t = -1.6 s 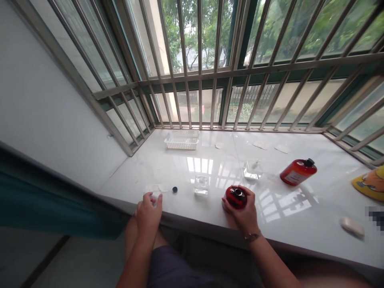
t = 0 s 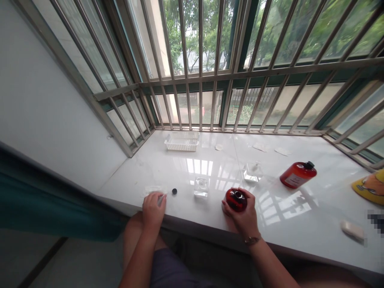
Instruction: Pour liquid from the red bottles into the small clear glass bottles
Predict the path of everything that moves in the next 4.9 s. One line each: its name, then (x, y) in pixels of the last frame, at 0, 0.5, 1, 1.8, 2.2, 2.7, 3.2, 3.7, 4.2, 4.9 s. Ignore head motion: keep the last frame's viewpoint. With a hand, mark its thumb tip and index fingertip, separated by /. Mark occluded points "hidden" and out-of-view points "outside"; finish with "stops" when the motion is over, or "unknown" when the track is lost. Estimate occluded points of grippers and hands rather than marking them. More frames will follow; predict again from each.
red plastic bottle: (236, 200) (235, 200) (235, 200) (240, 197) (240, 197) (240, 197) (232, 197) (225, 203) (221, 206) (222, 212)
square clear glass bottle: (202, 189) (202, 189) (202, 189) (211, 201) (239, 216) (264, 225) (269, 224) (260, 222) (252, 216) (247, 217)
left hand: (164, 196)/(163, 197) (170, 196)/(169, 196) (204, 195)/(201, 174) (217, 215)/(209, 184) (250, 235)/(238, 199) (232, 201)/(233, 179) (242, 215)/(238, 187) (236, 227)/(224, 192) (233, 227)/(218, 195) (232, 233)/(225, 200)
right hand: (224, 201)/(239, 190) (224, 201)/(239, 189) (224, 200)/(238, 189) (226, 223)/(244, 202) (229, 230)/(253, 206) (249, 229)/(274, 211) (254, 228)/(279, 212) (247, 227)/(268, 209) (239, 225)/(256, 201) (236, 229)/(248, 200)

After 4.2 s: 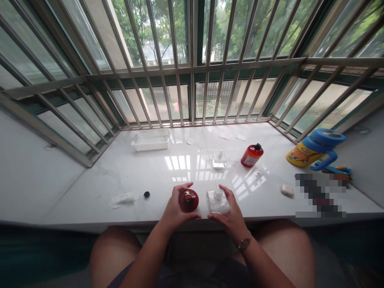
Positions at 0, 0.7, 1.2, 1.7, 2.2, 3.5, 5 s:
square clear glass bottle: (218, 202) (213, 204) (213, 201) (213, 199) (213, 198) (211, 196) (211, 195)
left hand: (201, 217)/(187, 190) (201, 223)/(193, 193) (203, 223)/(194, 191) stops
right hand: (208, 212)/(220, 186) (205, 217)/(213, 188) (208, 214)/(209, 186) (211, 212)/(208, 183) (212, 210)/(204, 182) (212, 207)/(201, 182) (211, 201)/(202, 183)

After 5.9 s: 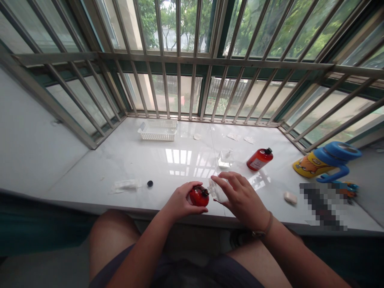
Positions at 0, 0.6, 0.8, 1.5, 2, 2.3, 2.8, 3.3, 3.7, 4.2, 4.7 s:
right hand: (221, 194)/(213, 178) (225, 193)/(212, 178) (226, 193)/(211, 178) (226, 190)/(211, 179) (227, 188)/(211, 179) (226, 188)/(210, 179) (224, 187)/(209, 180) stops

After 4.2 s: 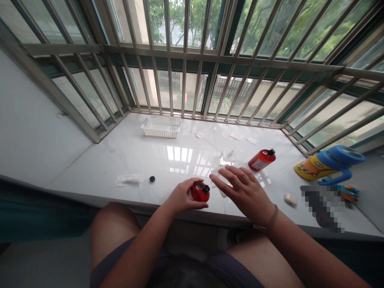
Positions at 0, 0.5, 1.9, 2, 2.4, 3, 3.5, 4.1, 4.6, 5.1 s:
red plastic bottle: (200, 193) (199, 193) (199, 192) (199, 192) (199, 192) (198, 192) (198, 192) (197, 192) (192, 190) (188, 178)
square clear glass bottle: (221, 183) (220, 183) (216, 180) (216, 180) (215, 178) (214, 178) (212, 178) (216, 184) (227, 188) (226, 184)
left hand: (208, 209)/(204, 182) (208, 209)/(203, 181) (207, 208)/(203, 181) (207, 208)/(203, 181) (206, 208)/(202, 181) (207, 208)/(202, 181) (206, 208)/(202, 181) (205, 208)/(201, 181) (202, 203)/(195, 179) (193, 193)/(182, 164)
right hand: (227, 184)/(211, 178) (225, 184)/(210, 179) (219, 184)/(206, 181) (219, 184)/(206, 181) (219, 183)/(205, 181) (217, 183)/(204, 181) (216, 183)/(201, 182) (216, 188)/(209, 172) (218, 193)/(230, 178) (220, 190)/(233, 174)

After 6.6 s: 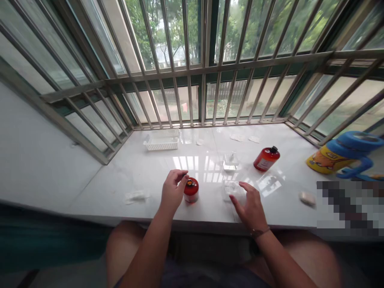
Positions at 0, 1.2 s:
left hand: (187, 175)/(188, 173) (196, 189)/(192, 174)

